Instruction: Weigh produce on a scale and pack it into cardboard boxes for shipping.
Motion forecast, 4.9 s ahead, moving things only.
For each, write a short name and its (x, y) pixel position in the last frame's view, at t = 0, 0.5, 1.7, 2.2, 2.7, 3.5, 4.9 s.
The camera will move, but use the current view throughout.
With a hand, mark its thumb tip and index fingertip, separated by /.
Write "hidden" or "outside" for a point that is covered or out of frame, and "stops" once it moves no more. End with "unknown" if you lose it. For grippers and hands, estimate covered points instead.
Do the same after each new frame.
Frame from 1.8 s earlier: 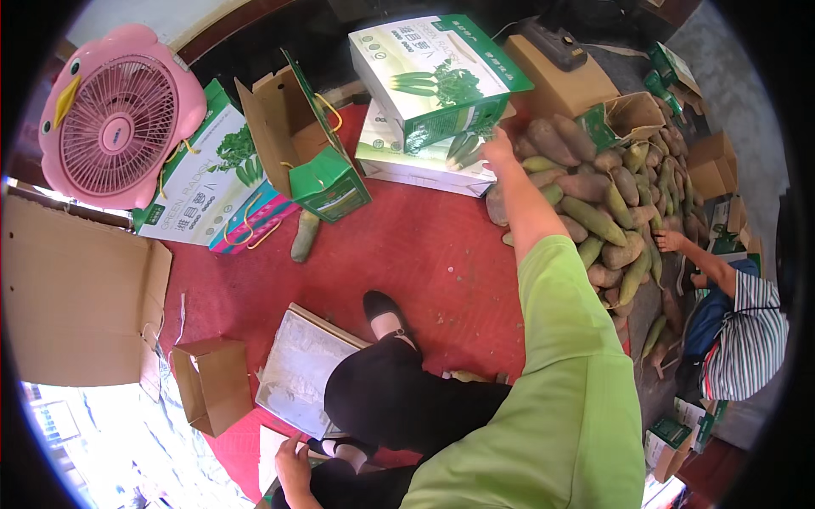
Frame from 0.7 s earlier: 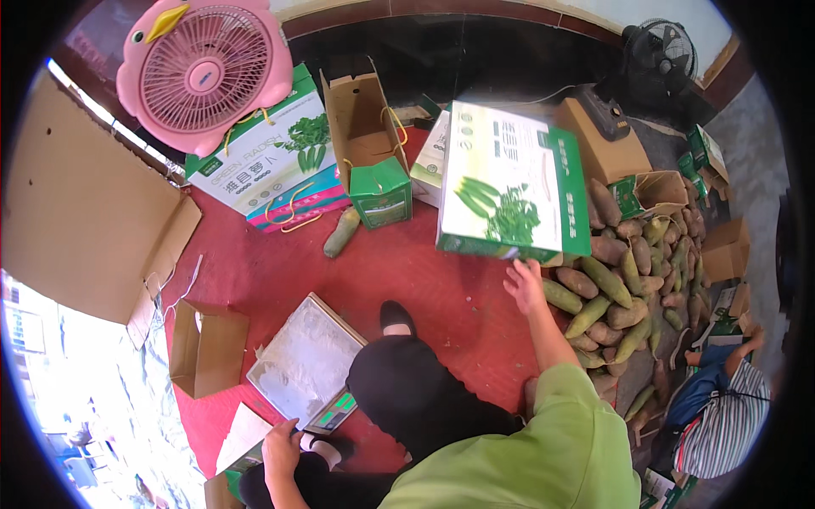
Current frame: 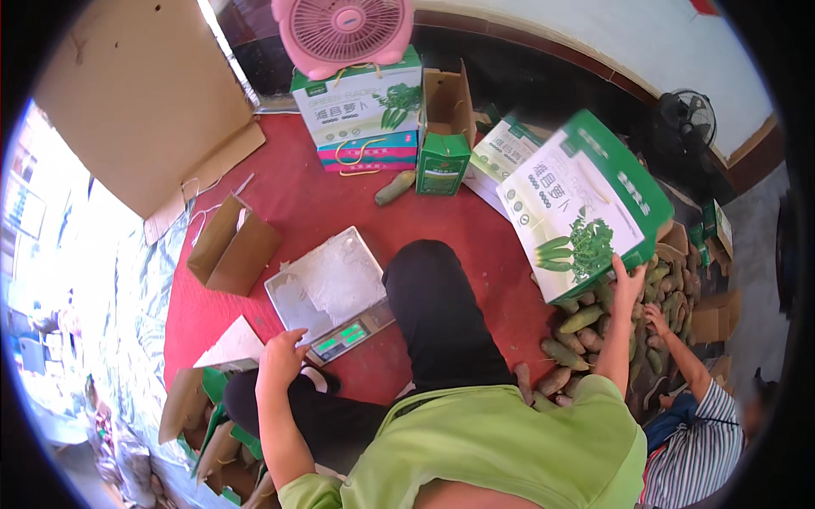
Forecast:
green and white cardboard box: (579, 206) (511, 124) (294, 275) (296, 277) (281, 288) (297, 276) (291, 270)
slender brown radish: (522, 382) (522, 382) (522, 382) (522, 382) (507, 387) (508, 337) hidden
left hand: (304, 347)/(302, 330) (295, 332)/(285, 308) (276, 329)/(281, 321) (271, 332)/(274, 322) (255, 351)/(257, 340) (283, 336)/(286, 322) (294, 338)/(298, 325)
right hand: (617, 256)/(630, 252) (584, 181)/(610, 141) (388, 234)/(372, 208) (504, 292)/(505, 278) (495, 376)/(501, 375) (505, 348)/(514, 328) (297, 316)/(284, 308)

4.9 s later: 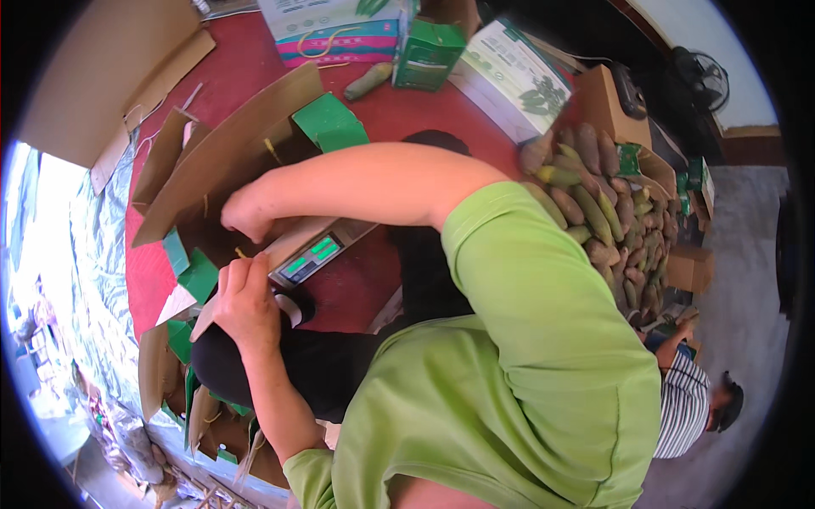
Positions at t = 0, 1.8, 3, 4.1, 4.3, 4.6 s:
green and white cardboard box: (248, 185) (525, 222) (261, 199) (260, 202) (270, 192) (262, 191)
dull green radish: (554, 260) (554, 260) (532, 211) (262, 203) stops
left hand: (260, 273)/(263, 256) (649, 269)/(622, 285) (236, 277)/(226, 260) (235, 289)/(237, 268) (233, 285)/(235, 264) (224, 279)/(226, 265)
right hand: (260, 240)/(244, 232) (548, 293)/(564, 275) (547, 226)/(556, 215) (257, 168)/(238, 149) (410, 101)/(396, 80) (519, 216)/(519, 206)

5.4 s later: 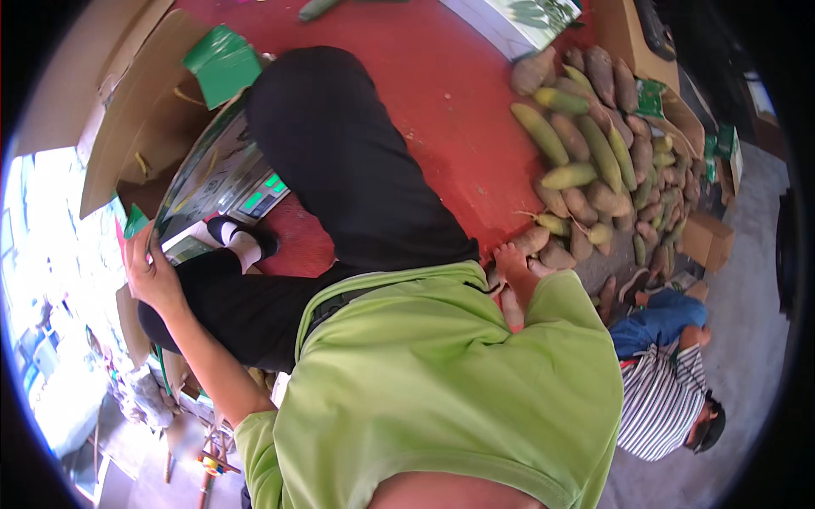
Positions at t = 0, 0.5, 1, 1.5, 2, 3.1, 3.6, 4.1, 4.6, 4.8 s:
green and white cardboard box: (185, 146) (172, 151) (162, 157) (161, 158) (173, 154) (182, 141) (181, 149) (164, 152) (163, 160) (161, 162)
green radish with thin root: (512, 262) (512, 257) (465, 44) (139, 78) (220, 127) stops
plump brown radish: (530, 241) (530, 241) (530, 241) (530, 241) (530, 241) (518, 193) (508, 200) (493, 160) (22, 205) (28, 283)
right hand: (501, 267)/(496, 251) (514, 236)/(515, 225) (495, 52)/(501, 22) (115, 72)/(104, 46) (311, 7)/outside (515, 196)/(521, 175) (503, 197)/(503, 190) (500, 163)/(506, 143) outside (143, 75)/(116, 53)

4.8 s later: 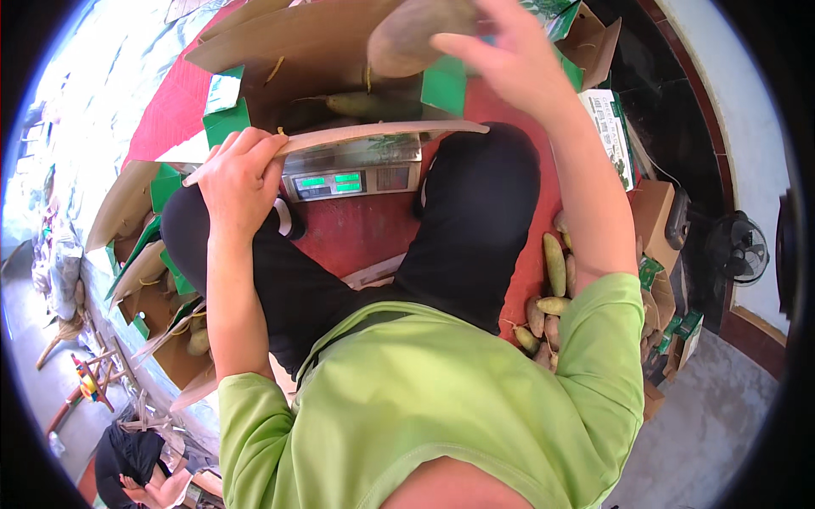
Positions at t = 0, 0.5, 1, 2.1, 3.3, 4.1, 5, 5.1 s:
green and white cardboard box: (331, 92) (350, 97) (361, 87) (344, 106) (344, 102) (352, 110) (351, 105) (355, 99)
yellow-green radish: (553, 305) (553, 305) (553, 305) (563, 308) (440, 57) hidden hidden hidden
long green radish: (554, 263) (554, 263) (554, 263) (554, 263) (554, 263) (536, 265) (518, 270) (513, 269)
left hand: (276, 155)/(284, 140) (276, 148)/(284, 133) (274, 136)/(278, 125) (273, 145)/(271, 134) (285, 147)/(284, 136) (273, 146)/(277, 133) stops
right hand: (453, 36)/outside (520, 130)/(521, 112) (508, 287)/(512, 279) (571, 300)/(556, 303) (484, 63)/(467, 56) (534, 261)/(546, 254) (509, 276)/(533, 259) (502, 279)/(523, 264)

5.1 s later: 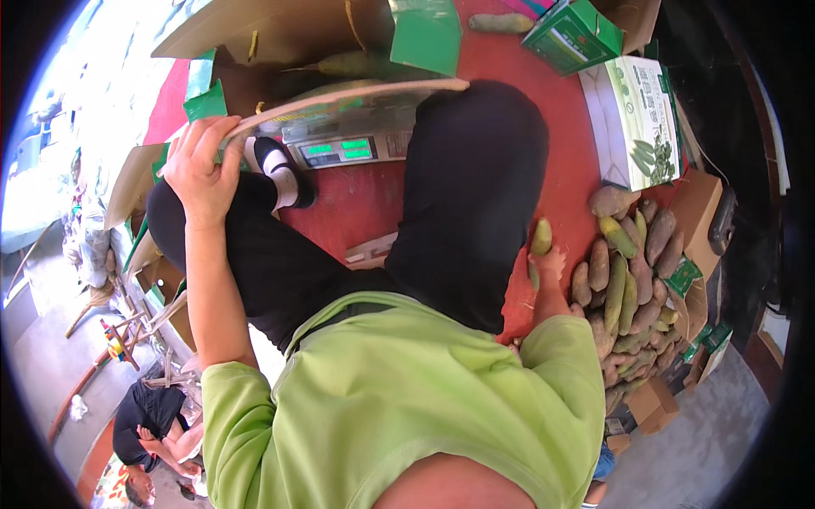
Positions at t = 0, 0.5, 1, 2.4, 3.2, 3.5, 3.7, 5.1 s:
green and white cardboard box: (325, 66) (310, 64) (294, 74) (307, 65) (314, 72) (317, 73) (309, 72) (326, 53)
long green radish: (540, 249) (546, 222) outside (323, 55) stops
right hand: (527, 259)/(552, 245) (524, 225)/(539, 205) outside (475, 334)/(486, 322) (466, 337)/(473, 324) (461, 338)/(467, 325) (475, 339)/(481, 327) (570, 211)/(581, 206)

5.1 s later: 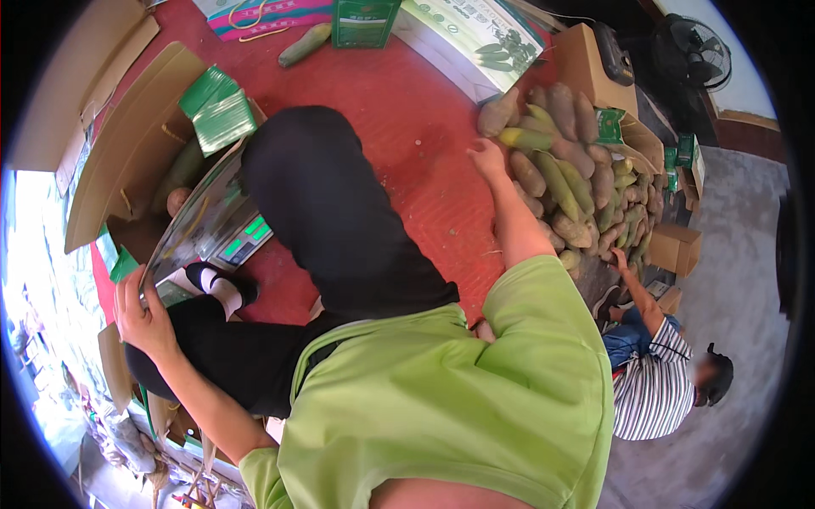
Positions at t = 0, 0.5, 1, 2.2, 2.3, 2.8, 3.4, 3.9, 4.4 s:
green and white cardboard box: (172, 178) (174, 186) (176, 189) (194, 180) (184, 189) (187, 184) (187, 177) stops
stout tapered brown radish: (497, 113) (498, 107) (496, 94) (209, 154) stops
large oblong brown radish: hidden hidden hidden hidden hidden hidden (330, 46) (123, 207) (120, 252)
left hand: (145, 275)/(141, 268) (143, 286)/(136, 280) (137, 293)/(130, 287) (150, 274)/(133, 265) (135, 286)/(116, 278) (131, 297)/(109, 294) (144, 282)/(130, 275) stops
right hand: (467, 150)/(474, 138) (485, 132)/(516, 126) (485, 123)/(517, 113) (444, 208)/(456, 196) (443, 213)/(451, 203) (474, 195)/(471, 198) (387, 84)/(391, 24) (168, 187)/(137, 152) (155, 97)/(147, 69)

